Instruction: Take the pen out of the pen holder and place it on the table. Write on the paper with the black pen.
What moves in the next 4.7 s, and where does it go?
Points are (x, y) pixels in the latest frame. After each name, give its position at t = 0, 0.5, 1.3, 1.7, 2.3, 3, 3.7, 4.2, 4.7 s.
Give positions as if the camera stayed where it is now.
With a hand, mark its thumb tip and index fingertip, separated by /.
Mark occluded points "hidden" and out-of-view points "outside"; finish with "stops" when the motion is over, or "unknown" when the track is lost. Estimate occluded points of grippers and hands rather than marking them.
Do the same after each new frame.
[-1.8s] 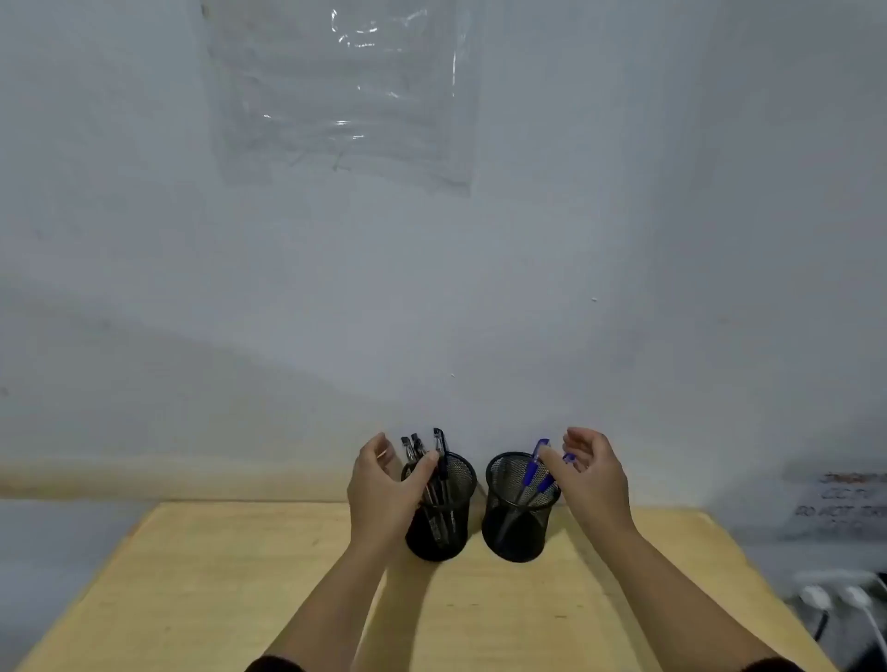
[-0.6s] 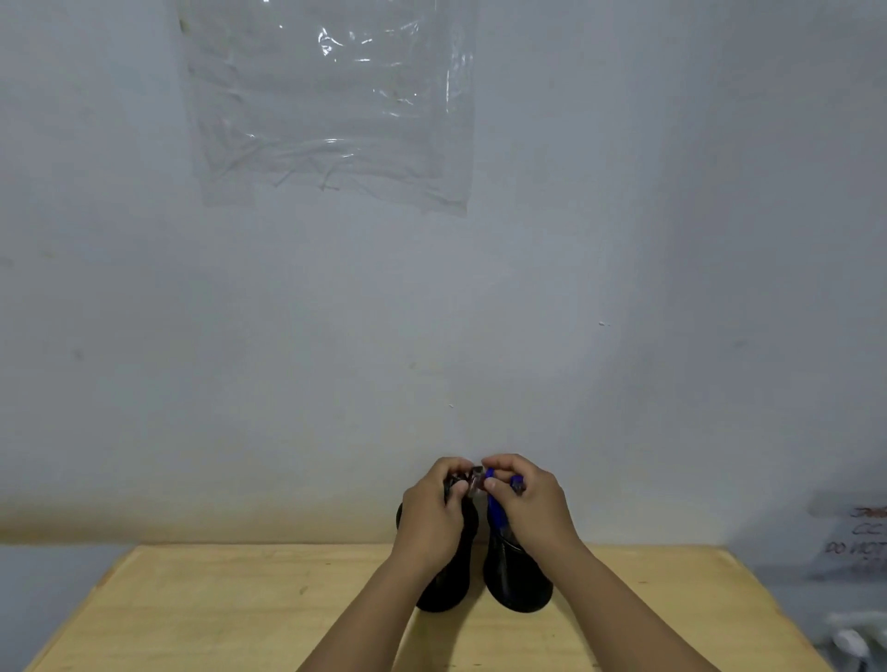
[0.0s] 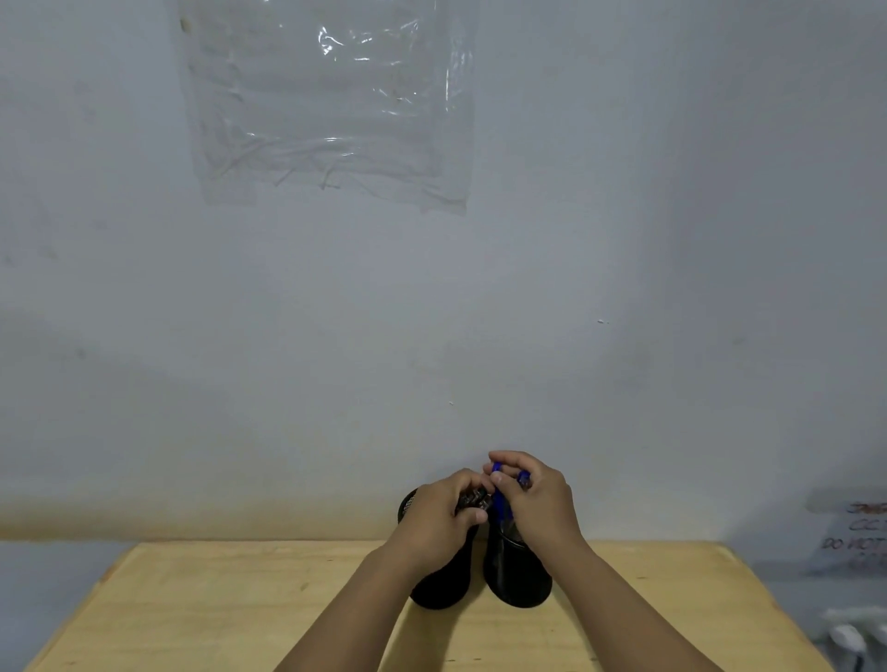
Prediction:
black pen with barcode label: hidden hidden (386, 652) outside (393, 671) outside outside outside outside
black pen with clear barrel: hidden hidden (392, 637) (395, 662) hidden hidden (369, 665) stops
black pen with white label: hidden hidden (398, 627) (401, 648) (392, 649) stops
black capped pen: hidden hidden (406, 624) (426, 613) stops
blue pen: (500, 504) (521, 452) (535, 630) (509, 623) (521, 614) stops
blue pen: (523, 482) (542, 459) (545, 652) outside outside stops
left hand: (483, 502)/(494, 481) (440, 398)/(451, 377) (361, 598)/(346, 583) (360, 661)/(360, 643) outside/(353, 663) outside outside outside outside
right hand: (495, 473)/(487, 454) (540, 407)/(536, 391) (567, 607)/(568, 593) (536, 627)/(537, 621) (427, 662)/(427, 647) outside outside outside outside

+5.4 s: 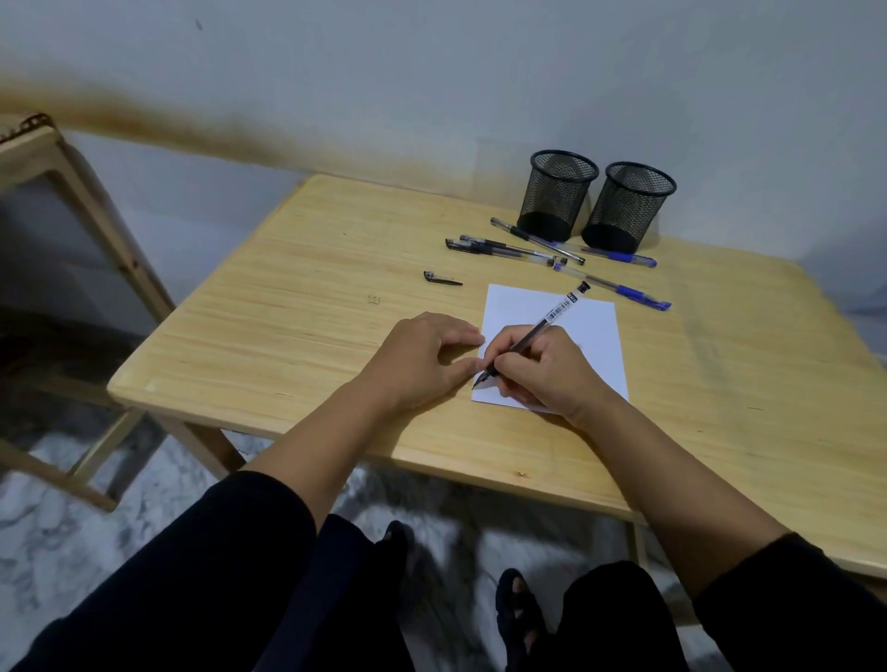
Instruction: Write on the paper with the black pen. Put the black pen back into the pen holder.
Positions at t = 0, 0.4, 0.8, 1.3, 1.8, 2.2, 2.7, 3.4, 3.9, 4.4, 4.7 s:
black pen with barcode label: (532, 334) (530, 330) (528, 329) (530, 330) (533, 329) (535, 327) (536, 327) (563, 313) (565, 270) (558, 232) (563, 234)
black pen cap: (442, 278) (442, 278) (442, 278) (442, 278) (442, 278) (442, 278) (442, 278) (442, 278) (446, 282) (462, 258) (477, 249)
left hand: (483, 358)/(485, 332) (483, 360)/(483, 332) (481, 360)/(483, 332) (483, 360)/(483, 334) (483, 358)/(483, 331) (484, 359)/(484, 332) (484, 359)/(484, 332) (473, 346)/(479, 333) (442, 278)/(444, 272) (460, 255)/(463, 242) (480, 250)/(480, 236)
right hand: (495, 356)/(483, 367) (485, 355)/(482, 366) (482, 358)/(481, 371) (485, 356)/(483, 371) (487, 351)/(483, 365) (492, 351)/(485, 364) (490, 351)/(487, 363) (516, 321)/(512, 328) (526, 259)/(509, 269) (527, 230)/(528, 236) (529, 231)/(535, 237)

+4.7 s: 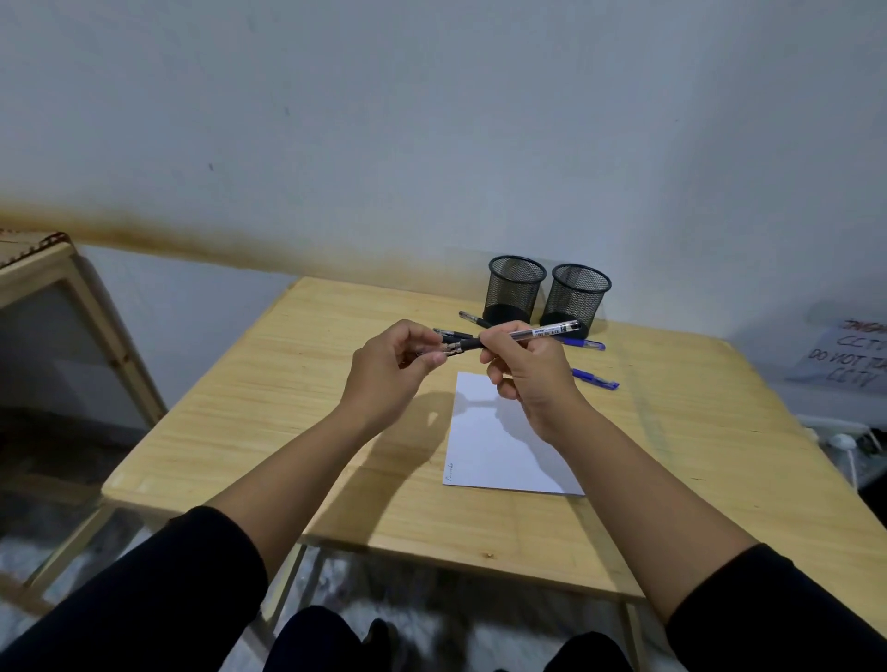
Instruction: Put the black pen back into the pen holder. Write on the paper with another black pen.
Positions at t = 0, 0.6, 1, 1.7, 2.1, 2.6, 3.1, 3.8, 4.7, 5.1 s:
black pen with barcode label: (510, 337) (525, 372) (511, 370) (547, 223) (515, 270) (506, 279) stops
black pen with clear barrel: (468, 342) (468, 342) (468, 342) (468, 342) (468, 342) (468, 342) (464, 346) (505, 316) (540, 378) (535, 413)
black pen cap: (441, 351) (465, 380) (467, 319) (564, 186) (512, 237) (498, 249) stops
black pen cap: hidden hidden hidden hidden hidden hidden (432, 341) (453, 317) (414, 393) (414, 398)
left hand: (444, 351)/(443, 341) (458, 376)/(463, 376) (471, 320)/(480, 291) (516, 248)/(501, 232) (504, 264)/(493, 250) (450, 324)/(452, 318) (436, 338)/(444, 334) (450, 311)/(464, 312) (407, 396)/(420, 387) (444, 428)/(447, 418)
right hand: (483, 335)/(487, 341) (499, 368)/(496, 372) (505, 357)/(497, 363) (543, 217)/(546, 217) (512, 263)/(513, 261) (488, 320)/(486, 320) (473, 337)/(469, 336) (475, 310)/(477, 315) (508, 371)/(499, 375) (490, 412)/(488, 418)

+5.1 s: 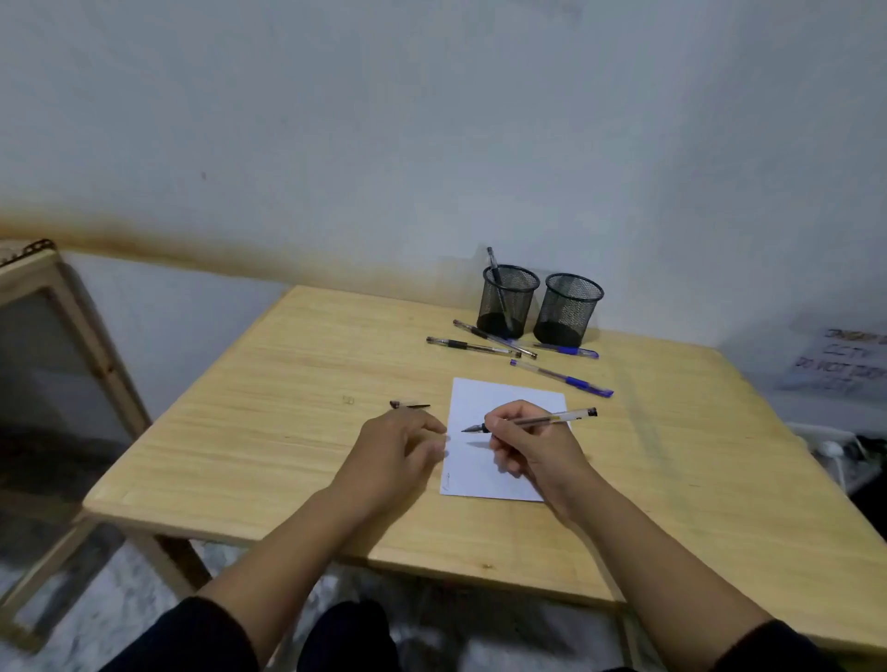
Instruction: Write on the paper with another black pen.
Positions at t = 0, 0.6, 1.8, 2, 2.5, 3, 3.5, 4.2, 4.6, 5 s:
black pen with clear barrel: (531, 421) (505, 395) (488, 411) (488, 412) (492, 410) (489, 412) (491, 411) stops
left hand: (439, 437)/(443, 427) (444, 456)/(448, 442) (444, 461)/(446, 444) (444, 462)/(447, 444) (448, 462)/(449, 440) (451, 470)/(450, 443) stops
right hand: (486, 421)/(484, 426) (476, 411)/(469, 416) (457, 433)/(453, 443) (456, 434)/(452, 443) (460, 431)/(456, 443) (459, 434)/(454, 444) (460, 433)/(454, 442) (463, 429)/(459, 438) stops

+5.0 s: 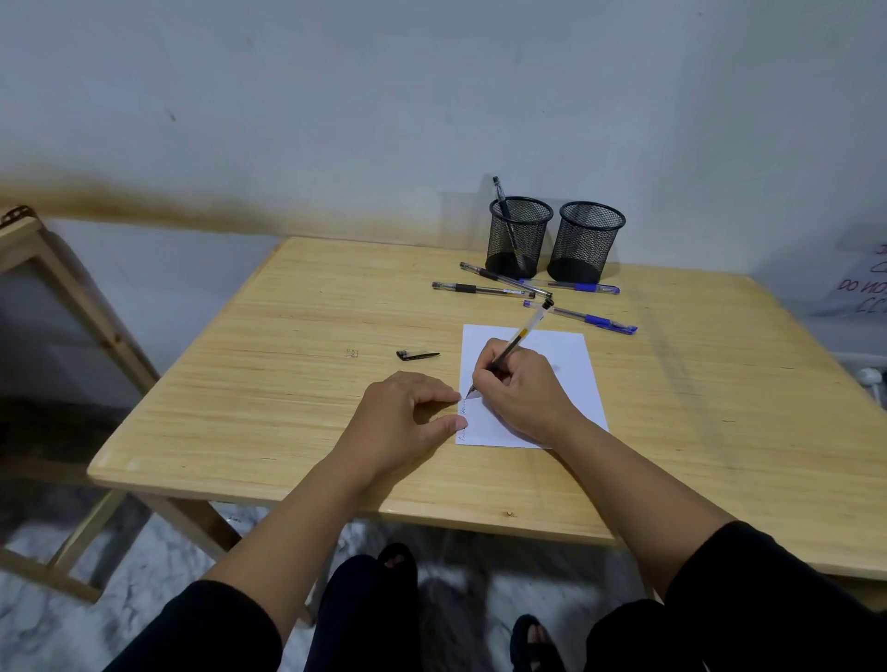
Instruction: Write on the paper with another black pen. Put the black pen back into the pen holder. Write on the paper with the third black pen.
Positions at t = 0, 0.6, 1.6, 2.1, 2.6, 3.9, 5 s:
black pen with clear barrel: (510, 348) (527, 327) (548, 305) (492, 318) (546, 245) (507, 225) (507, 225)
black pen with white label: (482, 291) (482, 291) (482, 291) (482, 291) (482, 291) (482, 291) (503, 263)
black pen cap: (417, 355) (417, 356) (473, 329) (425, 311) (522, 187) (490, 195) (490, 195)
left hand: (466, 418)/(461, 390) (417, 347)/(414, 335) (469, 329)/(478, 325) (433, 310)/(445, 306) (528, 200)/(521, 176) (475, 255)/(469, 238) (456, 261)/(464, 266)
right hand: (477, 371)/(472, 380) (498, 324)/(478, 327) (507, 309)/(520, 317) (525, 317)/(508, 321) (534, 242)/(534, 243) (522, 241)/(514, 230) (477, 253)/(477, 257)

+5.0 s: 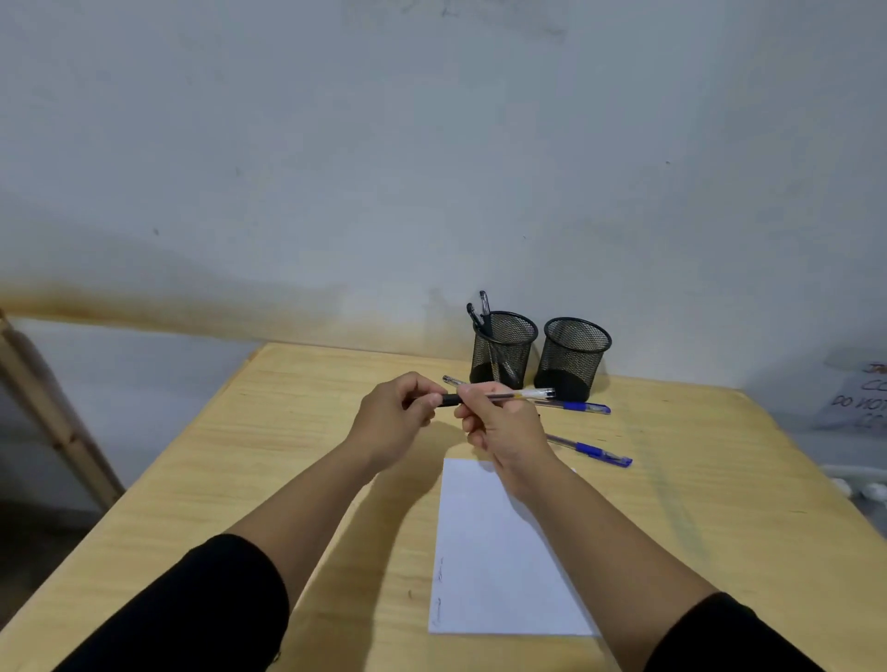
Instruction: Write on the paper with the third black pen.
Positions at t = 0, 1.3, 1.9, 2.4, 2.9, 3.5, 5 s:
black pen with white label: (485, 398) (546, 487) (543, 495) (483, 481) (484, 483) (485, 480) (522, 467)
clear and black pen cap: (427, 400) (369, 503) (370, 506) (370, 506) (370, 506) (370, 506) (371, 495)
left hand: (435, 394)/(444, 398) (375, 495)/(381, 492) (439, 574)/(429, 537) (438, 571)/(433, 532) (440, 573)/(435, 536) (440, 573)/(435, 534) (374, 497)/(372, 474)
right hand: (458, 387)/(457, 393) (503, 468)/(495, 479) (492, 517)/(484, 513) (456, 512)/(449, 523) (454, 513)/(447, 522) (455, 510)/(450, 520) (479, 475)/(467, 474)

